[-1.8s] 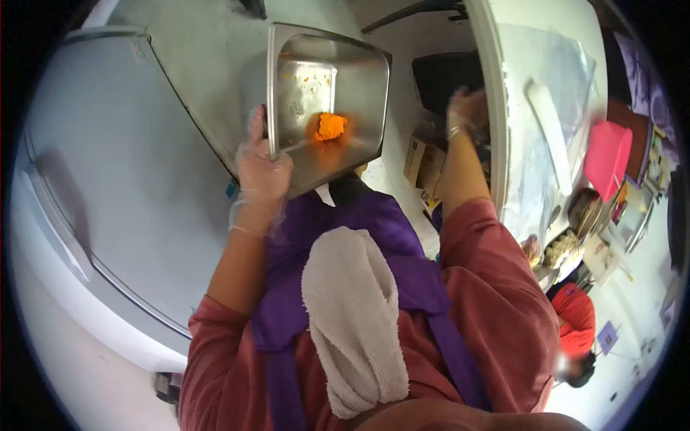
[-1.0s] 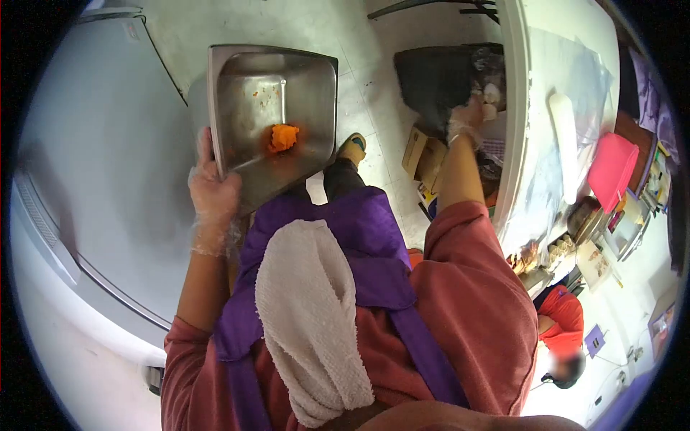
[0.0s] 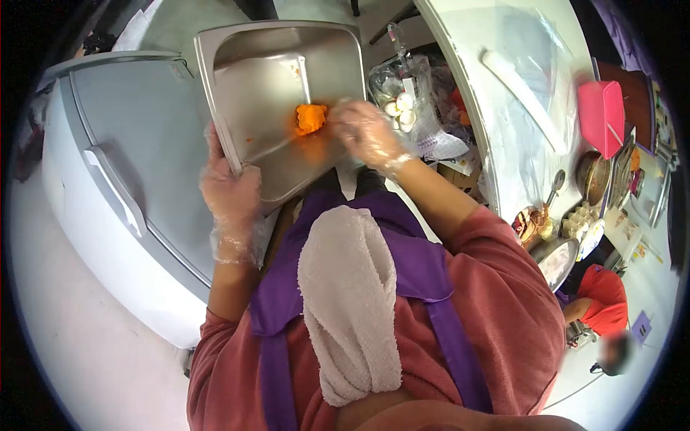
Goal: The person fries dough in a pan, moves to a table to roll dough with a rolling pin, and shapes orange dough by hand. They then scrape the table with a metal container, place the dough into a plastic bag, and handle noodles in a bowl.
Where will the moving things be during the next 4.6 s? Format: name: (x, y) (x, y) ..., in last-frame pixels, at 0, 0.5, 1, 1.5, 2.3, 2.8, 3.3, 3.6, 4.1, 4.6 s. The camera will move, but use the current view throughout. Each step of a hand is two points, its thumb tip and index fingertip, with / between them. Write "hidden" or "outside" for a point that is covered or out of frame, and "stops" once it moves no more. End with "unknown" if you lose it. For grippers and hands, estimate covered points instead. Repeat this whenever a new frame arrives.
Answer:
deep stainless steel pan: (280, 106) (362, 96) (392, 97) (395, 91) (378, 87) (287, 98) (228, 94) (219, 88) (228, 96) (277, 76)
lump of orange dough scraps: (310, 119) (337, 112) (354, 115) (396, 128) hidden hidden hidden hidden hidden hidden
left hand: (250, 168)/(246, 134) (316, 174)/(318, 135) (353, 166)/(361, 140) (354, 151)/(369, 124) (338, 148)/(354, 118) (247, 150)/(248, 117) (198, 127)/(204, 100) (181, 123)/(187, 97) (180, 128)/(188, 94) (168, 128)/(182, 55)
right hand: (345, 128)/(342, 112) (338, 122)/(340, 109) (384, 123)/(380, 116) (388, 116)/(387, 102) (410, 123)/(404, 117) (406, 167)/(412, 164) (423, 193)/(426, 191) (418, 192)/(419, 184) (424, 188)/(423, 183) (535, 125)/(547, 112)

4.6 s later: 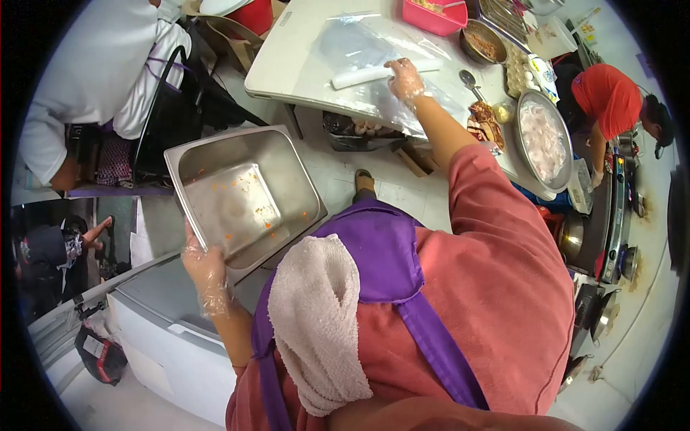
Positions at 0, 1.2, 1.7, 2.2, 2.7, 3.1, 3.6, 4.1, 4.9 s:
deep stainless steel pan: (244, 198) outside outside (266, 2) (311, 23) (323, 28) (337, 28) (343, 10) (358, 9)
white rolling pin: (386, 72) (387, 36) (380, 35) outside outside (298, 43) (339, 12) stops
clear plastic sheet: (377, 70) (373, 64) (363, 57) outside (302, 9) (290, 29) outside stops
pink bowl of noodles: (434, 13) (434, 13) (434, 13) (434, 13) (434, 13) (434, 13) (434, 13) (430, 13) (429, 49)
left hand: (214, 251)/(197, 219) (210, 78)/(207, 65) (195, 88)/(188, 70) (226, 72)/(225, 61) (269, 73)/(268, 63) (276, 81)/(274, 72) (273, 83)/(271, 72) (279, 67)/(275, 61) (242, 38)/(239, 44)
right hand: (390, 80)/(385, 65) (398, 44)/(419, 28) (397, 48)/(405, 36) outside (323, 18)/(329, 3) (320, 62)/(316, 46) (362, 10)/(364, 3) (433, 28)/(435, 24) (467, 59)/(467, 56)

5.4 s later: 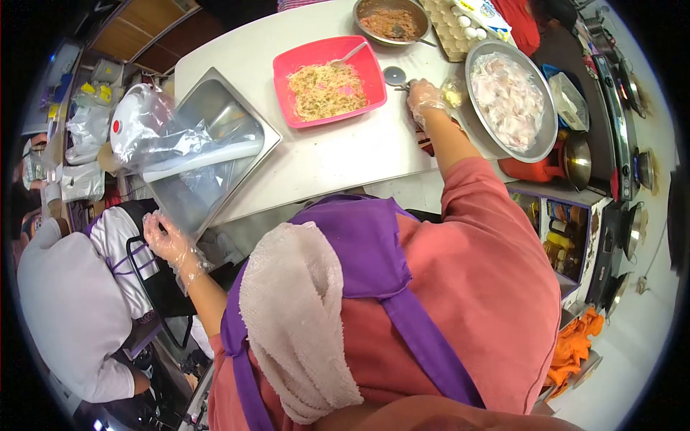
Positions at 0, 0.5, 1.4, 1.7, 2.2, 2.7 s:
metal wheel cutter: (398, 79) (370, 59) (226, 176) hidden hidden hidden
small bag of butter: (453, 94) (453, 94) hidden hidden (439, 159) (408, 247)
left hand: (161, 217)/(155, 213) (210, 196)/(202, 185) (203, 195)/(202, 182) (203, 194)/(196, 181) (379, 175)/(380, 138) (401, 267)/(413, 256)
right hand: (417, 92)/(416, 86) (371, 92)/(369, 80) (434, 92)/(445, 88) (424, 94)/(428, 83) (422, 188)/(439, 146) (401, 342)/(417, 336)

